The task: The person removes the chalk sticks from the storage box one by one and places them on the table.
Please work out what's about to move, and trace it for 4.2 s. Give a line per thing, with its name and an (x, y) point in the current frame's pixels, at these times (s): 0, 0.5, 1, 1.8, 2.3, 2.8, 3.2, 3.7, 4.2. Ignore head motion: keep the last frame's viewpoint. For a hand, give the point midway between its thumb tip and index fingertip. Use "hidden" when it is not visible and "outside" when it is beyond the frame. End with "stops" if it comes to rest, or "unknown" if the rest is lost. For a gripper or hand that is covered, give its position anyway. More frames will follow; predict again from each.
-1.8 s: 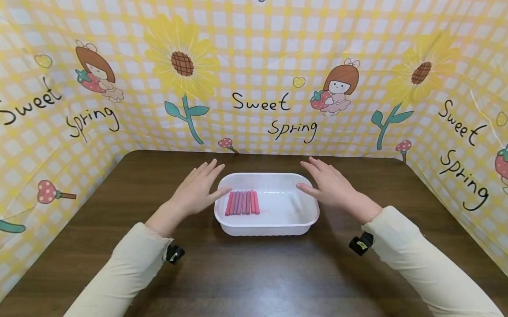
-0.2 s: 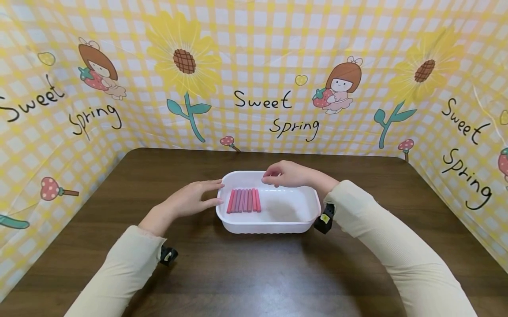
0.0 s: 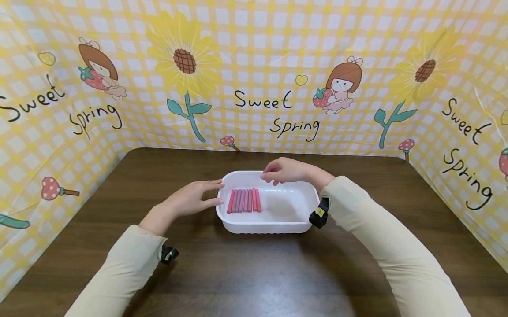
bright pink chalk stick: (258, 200) (258, 200) (258, 200) (258, 200) (258, 200) (259, 200) (260, 201) (261, 197) (265, 189)
right hand: (254, 178) (253, 183) (252, 190) (252, 198) (251, 199) (252, 199) (253, 199) (255, 195) (257, 190)

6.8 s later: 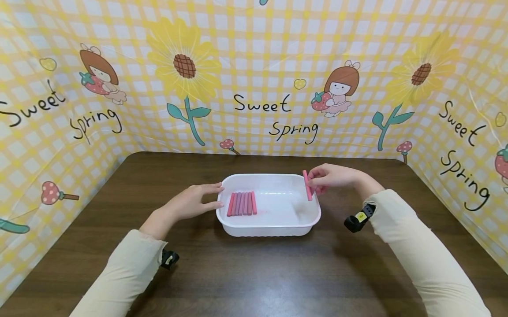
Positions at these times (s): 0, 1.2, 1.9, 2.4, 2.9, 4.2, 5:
bright pink chalk stick: (307, 185) (327, 189) (326, 199) (323, 203) stops
right hand: (298, 186) (318, 189) (317, 199) (314, 203) (314, 204) (315, 202) (309, 184)

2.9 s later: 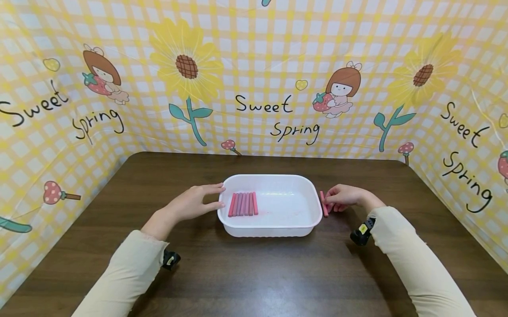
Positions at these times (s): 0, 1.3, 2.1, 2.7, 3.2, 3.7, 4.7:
right hand: (315, 204) (316, 203) (311, 184) (297, 181) (281, 182) (270, 185) (253, 194)

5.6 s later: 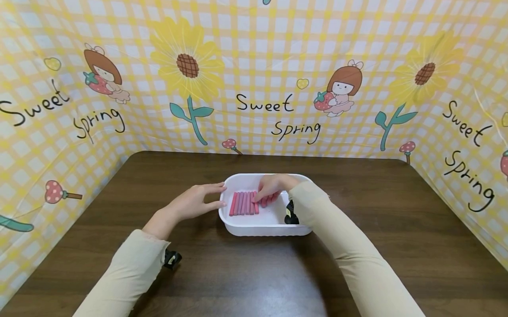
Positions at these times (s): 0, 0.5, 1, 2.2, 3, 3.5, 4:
coral pink chalk stick: (256, 203) (257, 203) (259, 201) (271, 190) (285, 187) (295, 186) (307, 184)
right hand: (249, 201) (249, 202) (252, 201) (263, 191) (277, 188) (287, 187) (297, 185)

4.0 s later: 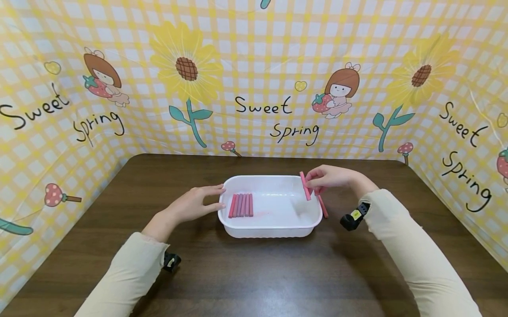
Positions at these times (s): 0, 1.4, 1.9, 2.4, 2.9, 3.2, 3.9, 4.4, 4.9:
coral pink chalk stick: (306, 186) (327, 196) (327, 202) stops
right hand: (296, 187) (319, 197) (318, 203) (318, 204) (318, 202) (316, 196) (304, 185) (291, 184) (275, 184)

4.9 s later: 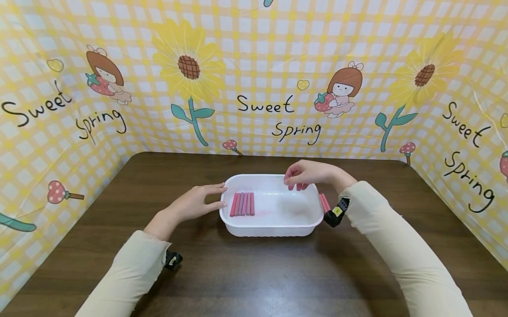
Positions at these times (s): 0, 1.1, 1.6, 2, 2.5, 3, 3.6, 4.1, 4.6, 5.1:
mauve pink chalk stick: (252, 203) (252, 203) (252, 203) (252, 203) (252, 204) (253, 204) (257, 201) (260, 194) (265, 190) (274, 189)
right hand: (277, 183) (255, 191) (250, 196) (249, 198) (246, 202) (246, 203) (249, 200) (252, 194) (257, 191) (266, 190)

